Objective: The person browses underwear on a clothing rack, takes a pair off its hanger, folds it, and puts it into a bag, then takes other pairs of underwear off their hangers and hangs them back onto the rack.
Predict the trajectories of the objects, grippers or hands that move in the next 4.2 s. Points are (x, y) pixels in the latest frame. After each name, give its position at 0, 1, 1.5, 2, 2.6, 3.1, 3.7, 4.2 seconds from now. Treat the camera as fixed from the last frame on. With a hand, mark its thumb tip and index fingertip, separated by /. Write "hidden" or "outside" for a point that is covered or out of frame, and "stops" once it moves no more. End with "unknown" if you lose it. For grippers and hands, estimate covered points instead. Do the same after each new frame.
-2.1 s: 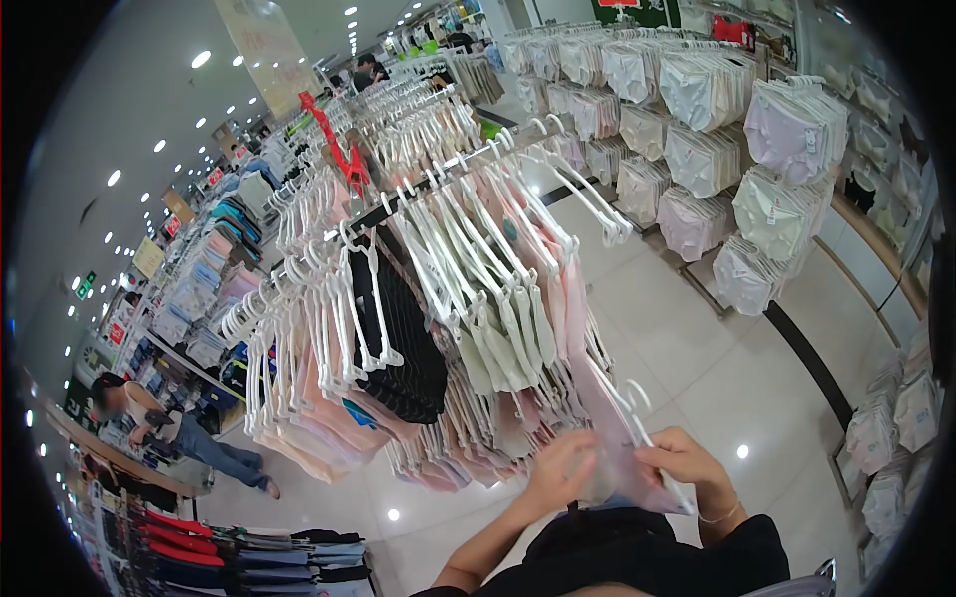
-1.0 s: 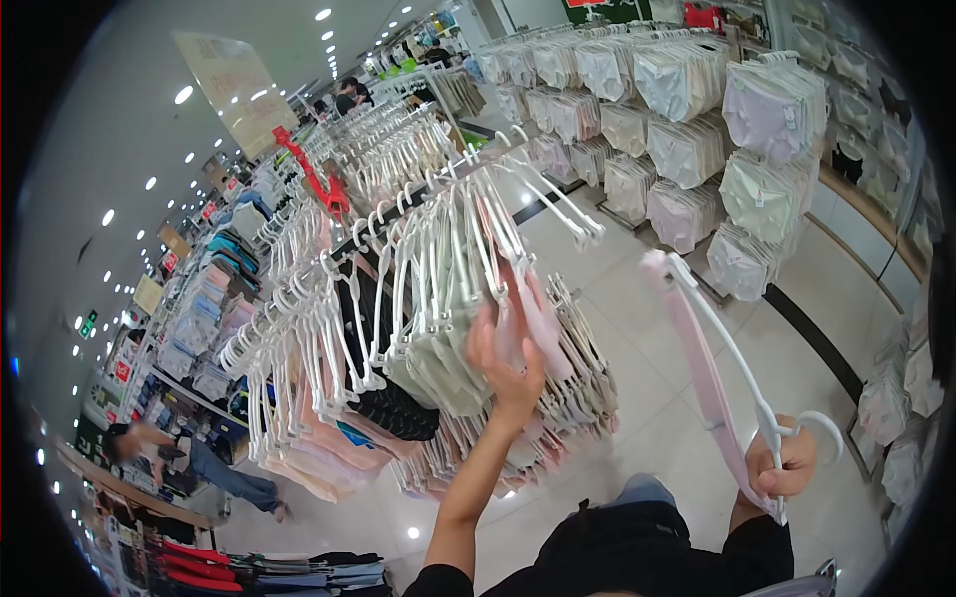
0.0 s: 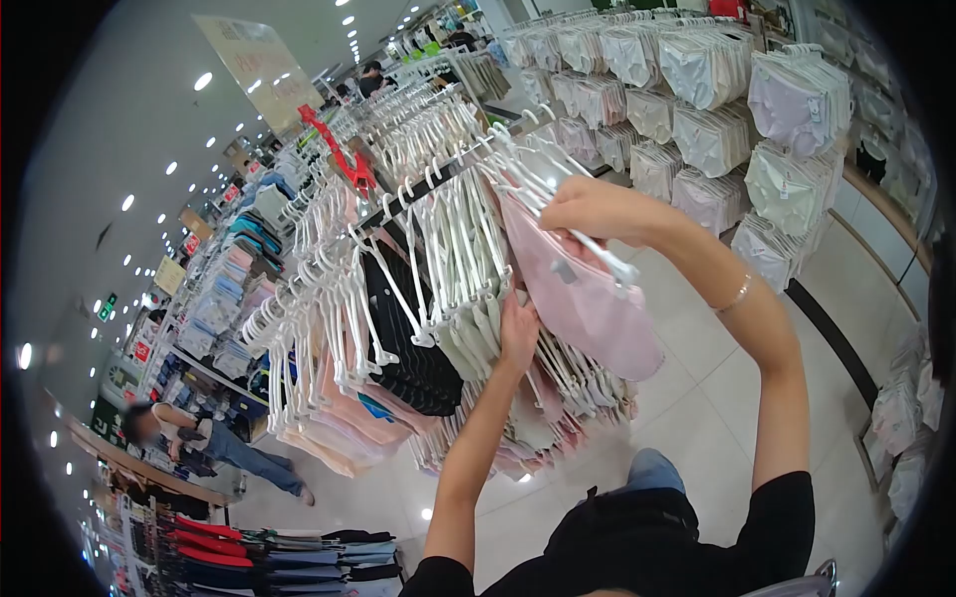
pink underwear on white hanger: (580, 296) (557, 288) (565, 264) stops
left hand: (507, 292)/(527, 273) (583, 392)/(574, 372) (556, 506)/(550, 484) (582, 529)/(576, 520) (594, 531)/(588, 535) (611, 506)/(604, 508) (594, 524)/(595, 525) (546, 520)/(544, 521)
right hand: (547, 221)/(568, 244) (503, 213)/(501, 208) (524, 477)/(522, 464) (645, 474)/(650, 459) (725, 445)/(733, 441) (721, 420)/(724, 420) (732, 413)/(731, 418) (700, 442)/(699, 447)

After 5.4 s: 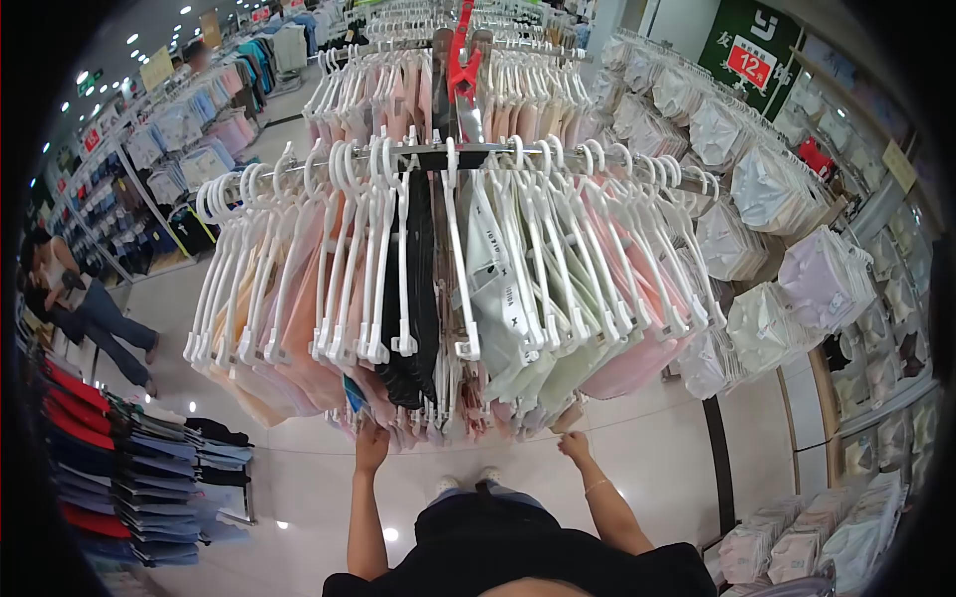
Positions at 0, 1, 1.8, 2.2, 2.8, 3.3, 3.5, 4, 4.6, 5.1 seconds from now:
left hand: (385, 430)/(385, 429) (398, 401)/(360, 386) (415, 404)/(411, 416) (340, 420)/(358, 425) (365, 459)/(365, 447) (501, 389)/(500, 371) (498, 396)/(502, 385) (506, 403)/(497, 388) (519, 411)/(515, 411) (423, 395)/(423, 400)
right hand: (564, 437)/(561, 442) (533, 462)/(531, 449) (591, 422)/(588, 413) (611, 408)/(607, 401) (604, 425)/(600, 419) (543, 433)/(548, 393) (535, 430)/(543, 389) (564, 409)/(561, 388) (591, 395)/(587, 382) (609, 389)/(608, 378)

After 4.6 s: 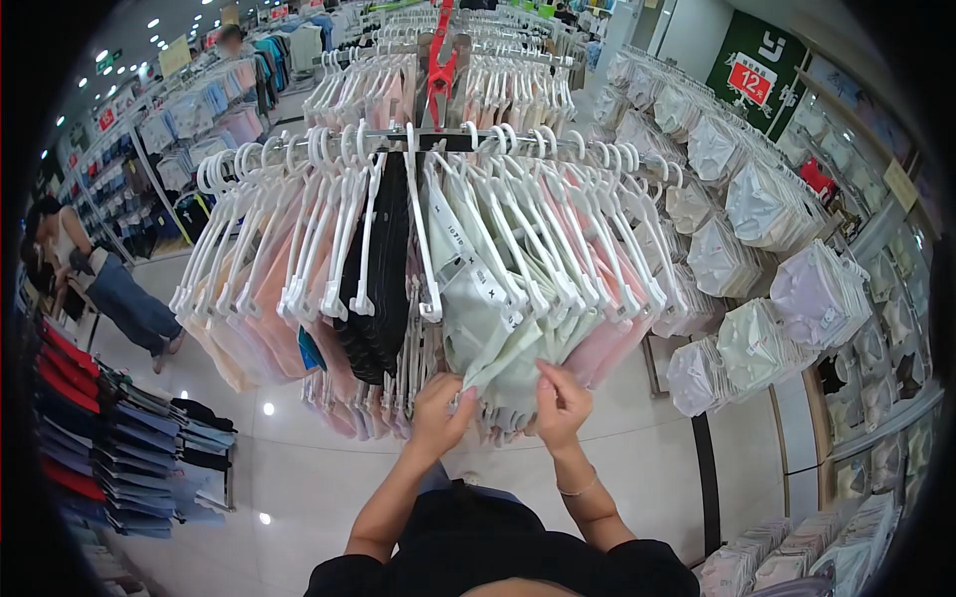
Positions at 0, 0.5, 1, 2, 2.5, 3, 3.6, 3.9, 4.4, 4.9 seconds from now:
left hand: (471, 390)/(468, 390) (382, 368)/(383, 374) (371, 419)/(372, 419) (395, 476)/(390, 476) (408, 478)/(403, 477) (462, 454)/(461, 446) (501, 385)/(489, 366) (499, 387)/(492, 372) (500, 399)/(495, 406) (508, 427)/(506, 430)
right hand: (545, 379)/(541, 365) (564, 374)/(564, 364) (504, 413)/(514, 400) (499, 427)/(503, 423) (491, 422)/(496, 422) (535, 422)/(536, 418) (557, 413)/(555, 408) (563, 412)/(561, 408) (565, 364)/(583, 331) (551, 320)/(565, 303)

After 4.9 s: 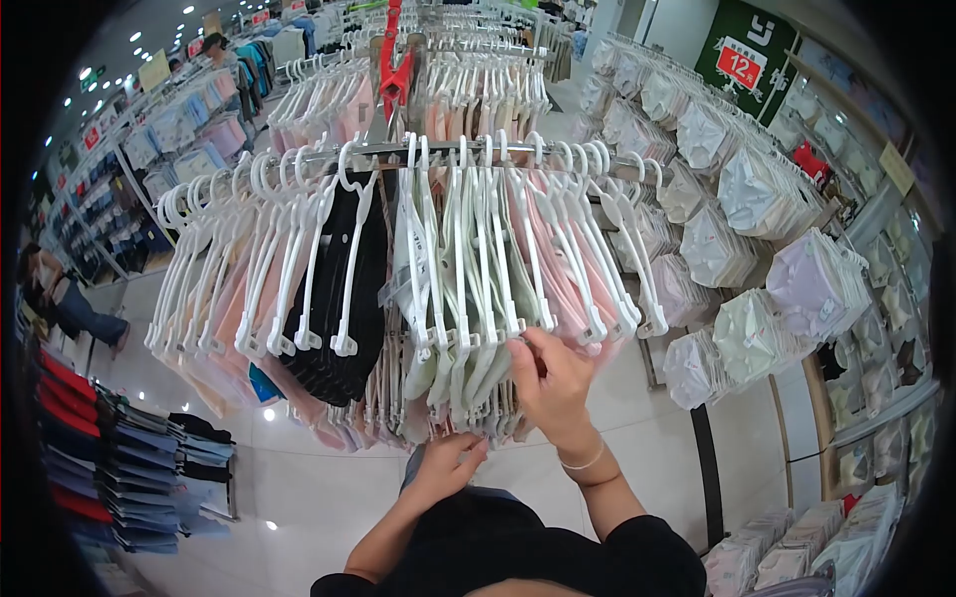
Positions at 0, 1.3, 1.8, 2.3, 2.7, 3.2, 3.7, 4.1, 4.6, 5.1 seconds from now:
pale green underwear on white hanger: hidden hidden (448, 355) (532, 361) (527, 393) (506, 469) (432, 525) (413, 525) (421, 563) (556, 526)
left hand: (482, 448)/(481, 448) (504, 509)/(505, 500) (513, 523)/(514, 513) (516, 531)/(519, 521) (499, 534)/(502, 524) (436, 521)/(452, 514) (447, 555)/(458, 537) (376, 539)/(379, 535) (361, 576)/(380, 574) (522, 527)/(527, 494)
right hand: (511, 347)/(526, 328) (460, 366)/(468, 310) (445, 376)/(454, 329) (582, 322)/(575, 306) (548, 289)/(540, 271) (522, 453)/(520, 449) (419, 551)/(426, 523) (468, 522)/(508, 492) (488, 521)/(491, 509) (667, 494)/(656, 487)

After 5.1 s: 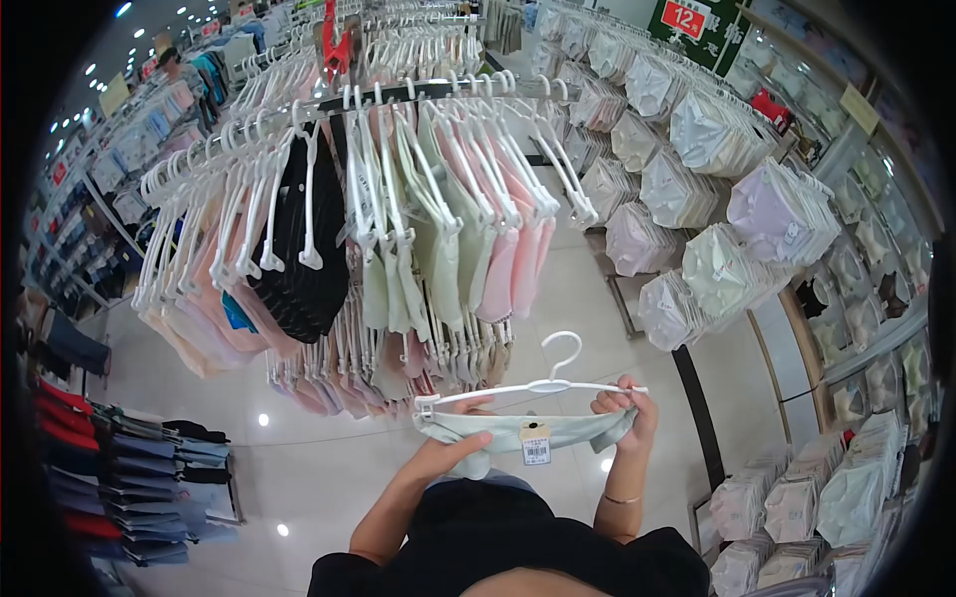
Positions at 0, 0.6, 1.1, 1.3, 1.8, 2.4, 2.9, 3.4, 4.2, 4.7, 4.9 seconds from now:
pale green underwear on white hanger: (523, 436) (539, 416) (525, 413) (518, 407) (498, 410) (428, 434) (391, 453) (397, 445) (489, 453) (534, 432) (534, 425)
left hand: (488, 438)/(490, 406) (518, 415)/(519, 410) (508, 411)/(504, 403) (502, 401)/(489, 385) (471, 413)/(470, 389) (383, 438)/(389, 416) (323, 434)/(341, 422) (309, 432)/(320, 423) (367, 434)/(392, 434) (461, 435)/(437, 407) (505, 483)/(496, 427)
right hand: (635, 394)/(621, 387) (616, 365)/(586, 353) (549, 411)/(540, 392) (540, 407)/(532, 388) (521, 404)/(508, 393) (534, 383)/(486, 395) (478, 414)/(447, 420) (509, 398)/(492, 402) (600, 416)/(584, 417) (611, 408)/(598, 404) (579, 409)/(573, 404)

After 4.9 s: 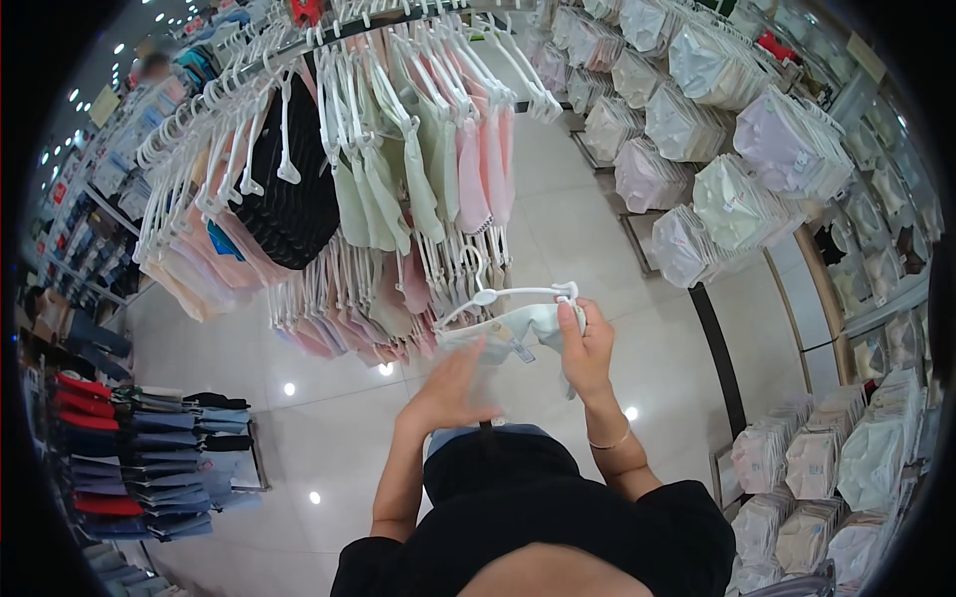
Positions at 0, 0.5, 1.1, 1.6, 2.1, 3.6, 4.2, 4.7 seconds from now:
pale green underwear on white hanger: (515, 328) (462, 335) (460, 344) (457, 402) (465, 406) (427, 303) (425, 279) (442, 318)
left hand: (494, 402)/(481, 339) (423, 356)/(442, 340) (431, 396)/(440, 341) (415, 404)/(442, 391) (423, 417)/(444, 412) (368, 325)/(394, 340) (405, 335)/(410, 337) (340, 286)/(366, 321)
right hand: (562, 307)/(558, 306) (460, 399)/(450, 372) (524, 346)/(519, 327) (507, 366)/(515, 350) (525, 365)/(549, 353) (543, 267)/(551, 247) (462, 270)/(484, 237) (566, 322)/(564, 328)

